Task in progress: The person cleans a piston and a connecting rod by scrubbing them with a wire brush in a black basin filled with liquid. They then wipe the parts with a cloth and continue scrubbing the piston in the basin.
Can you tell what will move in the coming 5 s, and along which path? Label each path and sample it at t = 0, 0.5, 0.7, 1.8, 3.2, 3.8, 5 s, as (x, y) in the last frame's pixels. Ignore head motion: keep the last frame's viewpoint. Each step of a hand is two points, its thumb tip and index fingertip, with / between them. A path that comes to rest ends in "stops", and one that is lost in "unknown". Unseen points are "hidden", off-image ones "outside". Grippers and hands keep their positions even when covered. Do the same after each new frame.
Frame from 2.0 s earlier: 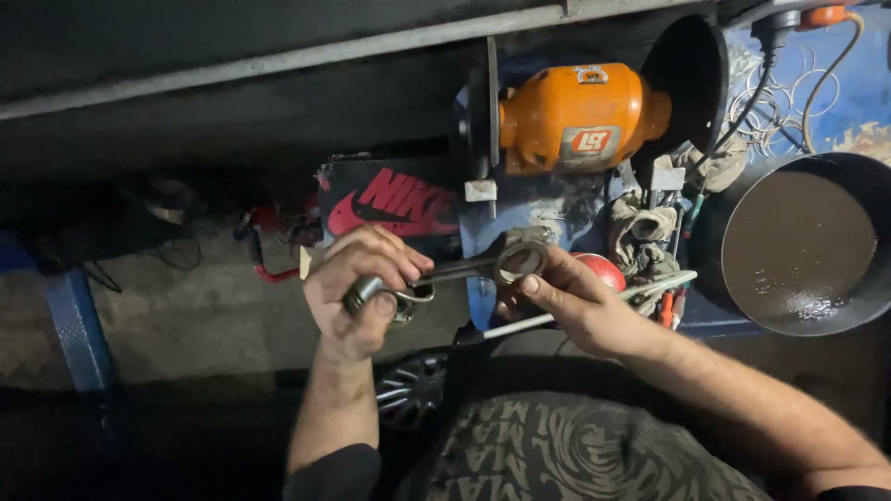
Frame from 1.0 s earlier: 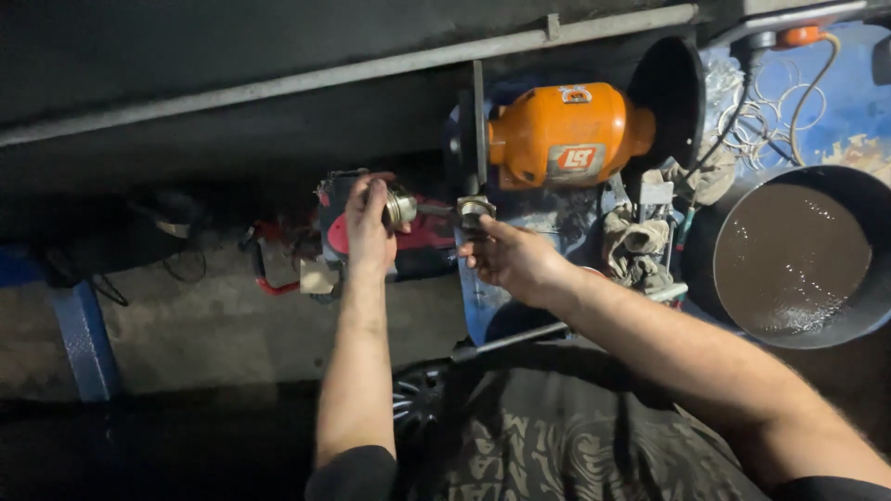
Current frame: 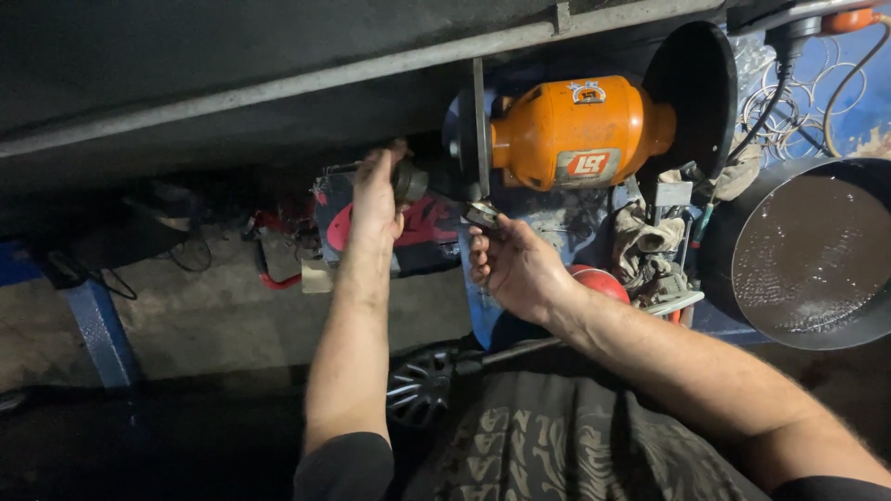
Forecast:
metal piston with connecting rod: (440, 196) (443, 196) (431, 196) (477, 375) (634, 449) (690, 460) outside
left hand: (400, 142)/(402, 152) (410, 144)/(403, 159) (394, 140)/(389, 154) (429, 400)/(401, 325) outside/(664, 430) (600, 317)/(604, 295) (627, 272)/(594, 282)
right hand: (502, 216)/(476, 231) (503, 213)/(478, 227) (496, 211)/(471, 226) (537, 373)/(515, 363) (608, 446)/(579, 407) (699, 450)/(671, 476) outside

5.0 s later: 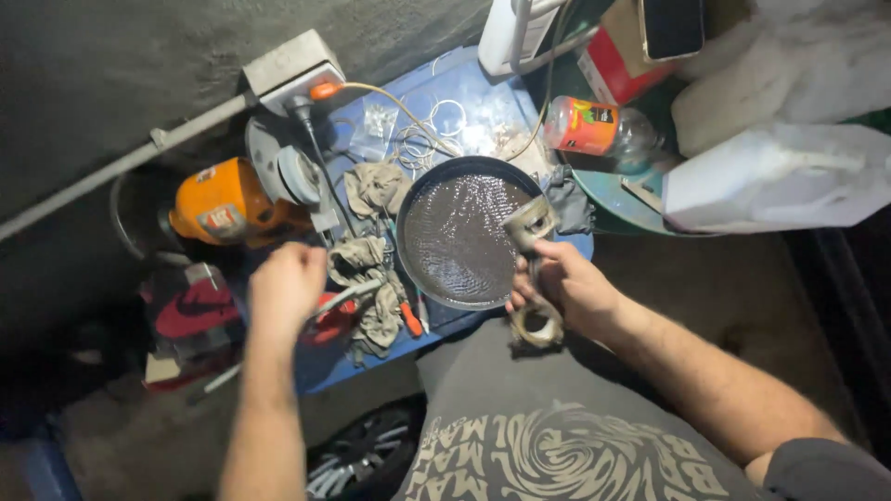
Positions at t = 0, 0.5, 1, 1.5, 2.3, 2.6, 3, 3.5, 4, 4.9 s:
metal piston with connecting rod: (535, 270) (485, 252) (515, 227) (494, 221) (498, 227) (504, 221) (492, 233) stops
orange-handled screwdriver: (405, 306) (405, 306) (405, 306) (405, 306) (405, 306) (405, 306) (406, 299) (407, 290) (472, 255) (472, 246)
left hand: (316, 252)/(313, 268) (496, 287)/(469, 278) (512, 242)/(495, 242) (476, 264)/(472, 238) (487, 248)/(485, 248) (486, 242)/(484, 245) (460, 254)/(459, 243) (414, 295)/(402, 301) (459, 285)/(461, 265) (458, 265)/(464, 252)
right hand: (537, 238)/(520, 269) (505, 240)/(491, 248) (582, 196)/(561, 213) (558, 203)/(557, 208) (534, 242)/(528, 210) (529, 242)/(522, 223) (519, 237)/(512, 199) (523, 243)/(524, 204) (527, 241)/(518, 204) (531, 242)/(518, 208)

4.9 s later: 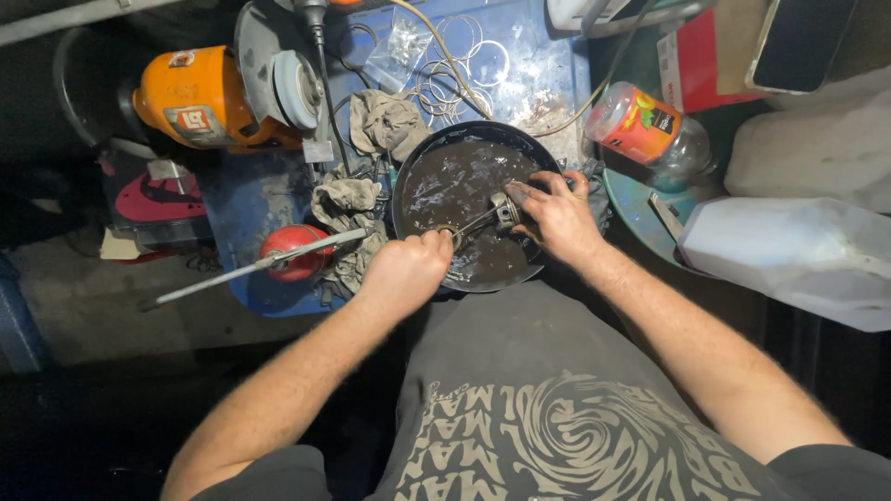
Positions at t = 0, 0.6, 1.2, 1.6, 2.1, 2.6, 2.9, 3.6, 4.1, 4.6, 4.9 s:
metal piston with connecting rod: (482, 220) (479, 213) (478, 205) (477, 204) (476, 204) (477, 203) (478, 201) stops
orange-handled screwdriver: (452, 235) (447, 231) (451, 233) (456, 236) (459, 237) (466, 230) (454, 240) (482, 246) (477, 258) (477, 254) (479, 246)
left hand: (434, 250)/(442, 237) (422, 247)/(432, 235) (439, 250)/(444, 241) (441, 254)/(444, 242) (445, 254)/(447, 251) (456, 252)/(456, 249) (448, 285)/(443, 251) (468, 281)/(477, 255) (462, 295)/(468, 267) (463, 294)/(470, 265) (462, 287)/(471, 260)
right hand: (517, 231)/(512, 192) (517, 231)/(510, 191) (515, 229)/(513, 187) (514, 229)/(514, 190) (514, 229)/(513, 188) (512, 231)/(518, 201) (512, 231)/(519, 188) (510, 234)/(528, 194) (510, 232)/(530, 196) (502, 230)/(526, 190) (505, 229)/(528, 197)

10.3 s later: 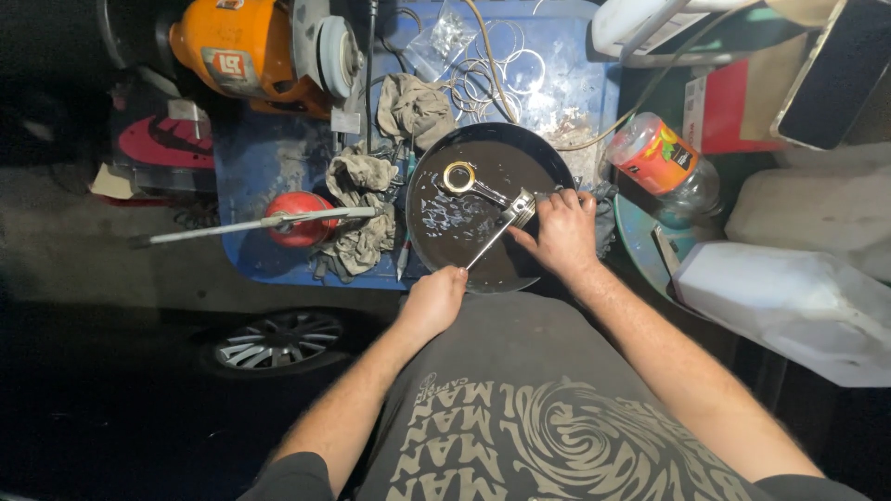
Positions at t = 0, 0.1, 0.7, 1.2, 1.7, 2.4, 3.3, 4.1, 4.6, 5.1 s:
left hand: (464, 268)/(461, 290) (462, 268)/(457, 287) (459, 263)/(452, 280) (463, 267)/(461, 283) (459, 269)/(452, 280) (461, 290)/(469, 265) (463, 280)/(475, 253) (468, 272)/(477, 250) (462, 271)/(472, 249) (460, 273)/(473, 251)

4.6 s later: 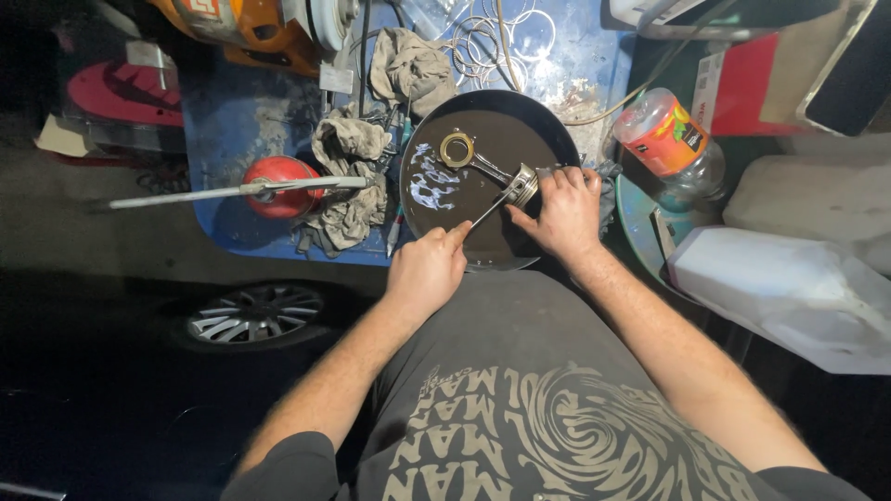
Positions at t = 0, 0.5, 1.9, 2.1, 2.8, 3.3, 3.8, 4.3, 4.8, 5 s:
orange-handled screwdriver: (476, 223) (476, 224) (485, 211) (491, 211) (495, 212) (495, 219) (491, 220) (491, 219) (485, 219) (467, 213)
left hand: (457, 250)/(468, 227) (455, 252)/(469, 229) (464, 223)/(463, 220) (466, 228)/(468, 223) (472, 231)/(482, 217) (470, 244)/(485, 224) (465, 247)/(479, 225) (467, 245)/(481, 221) (461, 243)/(475, 221) (445, 241)/(455, 219)

